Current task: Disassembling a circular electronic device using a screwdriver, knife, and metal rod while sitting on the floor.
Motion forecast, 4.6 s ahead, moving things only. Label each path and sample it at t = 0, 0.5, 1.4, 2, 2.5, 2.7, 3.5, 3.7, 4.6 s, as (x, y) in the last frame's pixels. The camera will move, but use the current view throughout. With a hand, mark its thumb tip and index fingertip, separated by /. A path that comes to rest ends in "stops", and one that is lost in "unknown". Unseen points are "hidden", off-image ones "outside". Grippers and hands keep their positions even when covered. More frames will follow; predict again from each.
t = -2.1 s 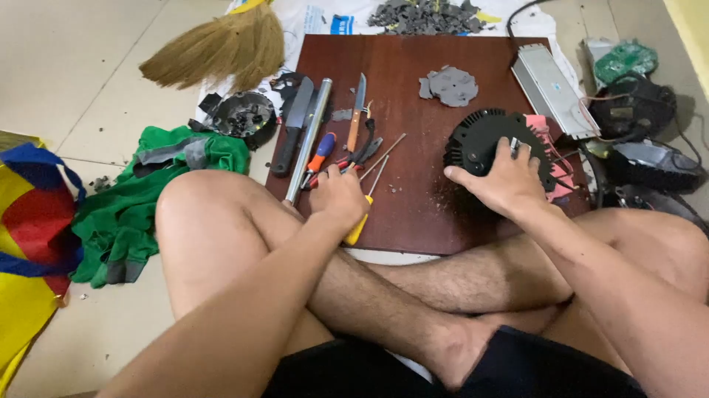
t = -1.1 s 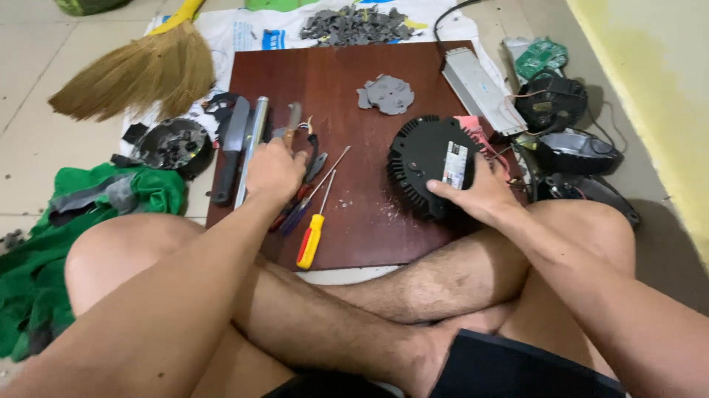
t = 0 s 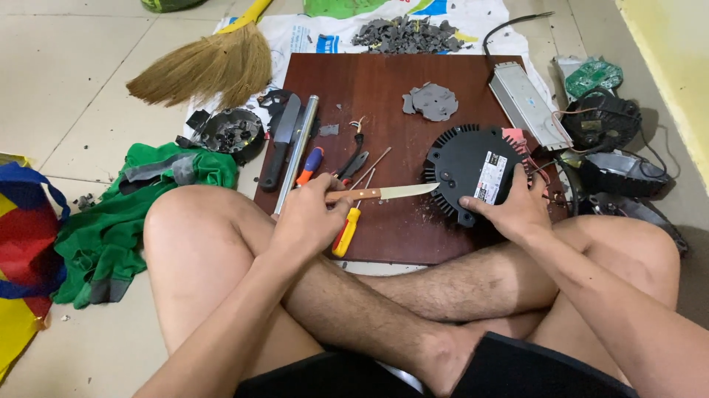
round black finned housing: (476, 175) (478, 175) (477, 176) (477, 176) (478, 176) (477, 180) (476, 170) (473, 174) (460, 186)
round black cover with label: (476, 172) (479, 169) (479, 170) (479, 171) (481, 171) (481, 173) (478, 163) (477, 167) (460, 179)
wooden-handled knife: (379, 193) (376, 176) (379, 167) (381, 168) (380, 168) (407, 180) (348, 181) (336, 181) (341, 191)
shiny metal rod: (297, 155) (297, 155) (297, 155) (297, 155) (297, 155) (297, 155) (297, 155) (297, 155) (320, 158)
left hand: (347, 203)/(345, 193) (352, 176)/(355, 174) (364, 161)/(358, 158) (363, 163)/(362, 163) (367, 163)/(363, 161) (387, 177)/(384, 175) (330, 186)/(324, 190) (326, 177)/(304, 181) (307, 196)/(290, 196)
right hand: (461, 200)/(520, 165) (465, 195)/(518, 165) (469, 199)/(518, 166) (469, 198)/(516, 164) (466, 197)/(512, 166) (464, 200)/(507, 167) (432, 187)/(464, 155) (486, 176)/(531, 172) (469, 177)/(485, 187)

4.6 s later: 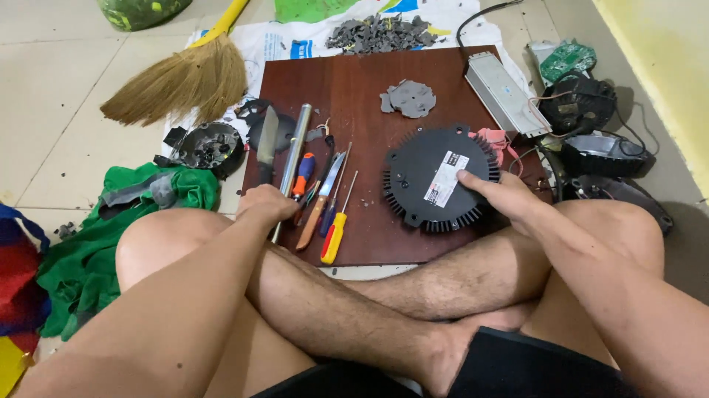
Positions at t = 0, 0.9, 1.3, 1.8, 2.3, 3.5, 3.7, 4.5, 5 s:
round black finned housing: (441, 181) (456, 171) (464, 168) (469, 168) (443, 176) stops
round black cover with label: (441, 175) (455, 164) (463, 161) (468, 161) (443, 170) stops
shiny metal rod: (290, 168) (368, 103) (391, 178) (407, 188) (332, 157) (310, 165) stops
left hand: (289, 205)/(273, 206) (385, 179)/(373, 208) (392, 228)/(376, 250) (406, 236)/(389, 250) (331, 181)/(312, 184) (386, 224)/(381, 216) (392, 214)/(387, 203) (407, 193)/(397, 192) (409, 193)/(396, 190)
right hand: (448, 172)/(467, 180) (505, 156)/(492, 172) (515, 158)/(498, 171) (513, 153)/(509, 174) (485, 156)/(484, 175) (410, 228)/(430, 175) (416, 218)/(440, 170) (416, 224)/(419, 171) (420, 222)/(418, 185)

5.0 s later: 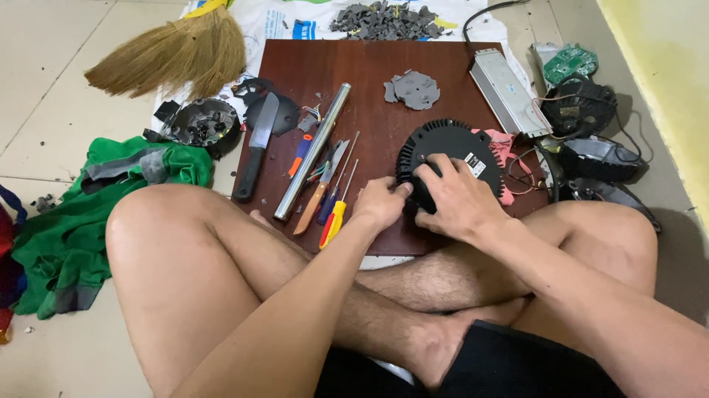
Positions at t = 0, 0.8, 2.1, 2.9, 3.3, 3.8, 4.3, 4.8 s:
round black finned housing: (448, 168) (441, 168) (455, 150) (455, 150) (456, 164) (488, 142) (494, 141) (494, 141)
round black cover with label: (451, 165) (471, 131) (413, 194) (410, 207) (356, 175) (379, 192) (400, 203) (415, 202)
yellow and red screwdriver: (338, 209) (338, 209) (338, 209) (338, 209) hidden hidden hidden (354, 190)
left hand: (413, 186)/(398, 182) (404, 194)/(397, 198) (382, 187)/(372, 185) (376, 203)/(372, 205) (339, 187)/(328, 191) (357, 196)/(344, 195) (366, 200)/(356, 200) (366, 217)/(345, 204)
right hand: (423, 216)/(423, 178) (477, 138)/(461, 115) (451, 173)/(474, 156) (458, 177)/(458, 182) (439, 190)/(415, 203) (489, 166)/(475, 178) (431, 187)/(438, 194) (435, 194)/(456, 186)

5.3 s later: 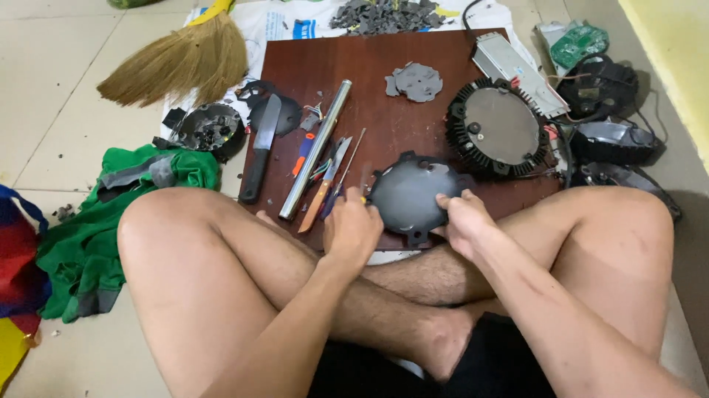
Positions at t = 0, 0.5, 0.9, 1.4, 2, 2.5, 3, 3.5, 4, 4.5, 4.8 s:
round black cover with label: (417, 196) (405, 188) (405, 187) (416, 193) (406, 199) (412, 193) (399, 158) (424, 144) (365, 165) (220, 112) (192, 115)
yellow and red screwdriver: (361, 200) hidden hidden hidden (349, 188) (351, 190) (353, 191) (356, 194) (359, 212) stops
left hand: (368, 211)/(360, 204) (406, 210)/(409, 212) (402, 207)/(405, 197) (387, 213)/(403, 192) (351, 209)/(362, 176) (369, 218)/(389, 193) (350, 209)/(354, 199) (356, 209)/(354, 206) (337, 162)/(337, 166) (218, 130)/(226, 129) (269, 142)/(271, 150)
right hand: (433, 189)/(463, 186) (415, 193)/(440, 191) (412, 196)/(438, 190) (428, 189)/(445, 183) (426, 195)/(437, 187) (427, 189)/(457, 186) (432, 176)/(414, 163) (451, 158)/(466, 145) (418, 161)/(418, 171) (506, 152)/(484, 182) (495, 148)/(483, 178)

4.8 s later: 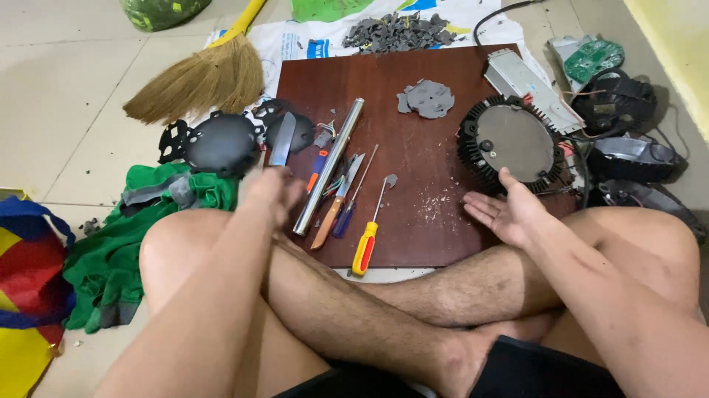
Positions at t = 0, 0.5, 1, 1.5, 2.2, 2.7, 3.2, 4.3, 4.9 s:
round black finned housing: (510, 144) (510, 144) (475, 149) (452, 179) (433, 179) (463, 211) (462, 211) (459, 204) (450, 202)
wooden-handled knife: (338, 200) (338, 200) (338, 200) (315, 194) stops
yellow and red screwdriver: (370, 231) (373, 225) (359, 214) (358, 219) (356, 233) stops
dark blue-handled screwdriver: (352, 199) (352, 199) (352, 199) (350, 185) (354, 203) (383, 209) (415, 183) (404, 198) (405, 201)
orange and blue screwdriver: (317, 171) (317, 171) (317, 171) (294, 166) stops
red and black pliers: (333, 188) (333, 188) (333, 188) (325, 189) (318, 194) stops
left hand: (282, 162)/(284, 169) (387, 253)/(381, 238) (361, 246)/(365, 226) (351, 219)/(339, 203) (351, 222)/(339, 217) (381, 210)/(388, 205) (403, 200)/(399, 194) (390, 210)/(392, 209) (396, 203)/(395, 198)
right hand: (506, 167)/(495, 196) (501, 171)/(498, 187) (501, 177)/(506, 163) (491, 186)/(506, 150) (463, 173)/(479, 163) (476, 177)/(498, 185) (482, 177)/(502, 186) (471, 183)/(488, 180) (466, 167)/(478, 166)

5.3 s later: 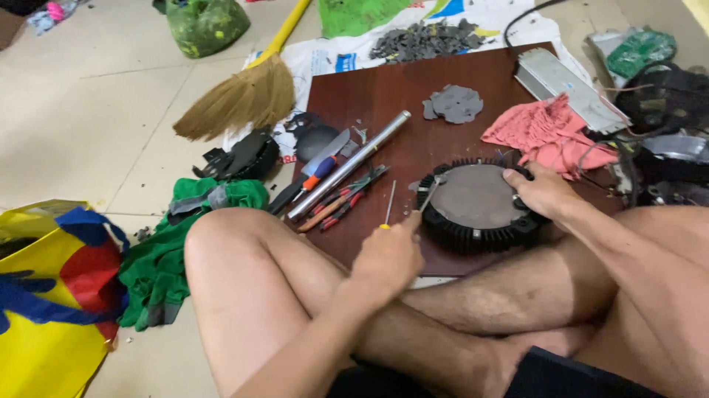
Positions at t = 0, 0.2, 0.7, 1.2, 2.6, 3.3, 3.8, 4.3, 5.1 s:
round black finned housing: (480, 205) (470, 219) (477, 213) (467, 219) (470, 210) (472, 214) (471, 207) (470, 212) (480, 197)
dark blue-handled screwdriver: (422, 208) (412, 212) (414, 214) (378, 218) (388, 230) (397, 236) (404, 241) (413, 228) (414, 217)
left hand: (413, 241)/(419, 220) (396, 233)/(399, 227) (403, 244)/(412, 225) (373, 234)/(380, 219) (374, 238)/(387, 238) (398, 218)/(396, 204) (398, 263)/(406, 261) (397, 260)/(400, 252) (406, 233)/(416, 220)
right hand: (505, 173)/(517, 174) (498, 181)/(509, 180) (497, 183)/(510, 184) (425, 200)/(442, 187) (486, 204)/(519, 167) (475, 183)/(501, 167) (480, 174)/(504, 161) (478, 178)/(505, 168) (499, 170)/(532, 156)

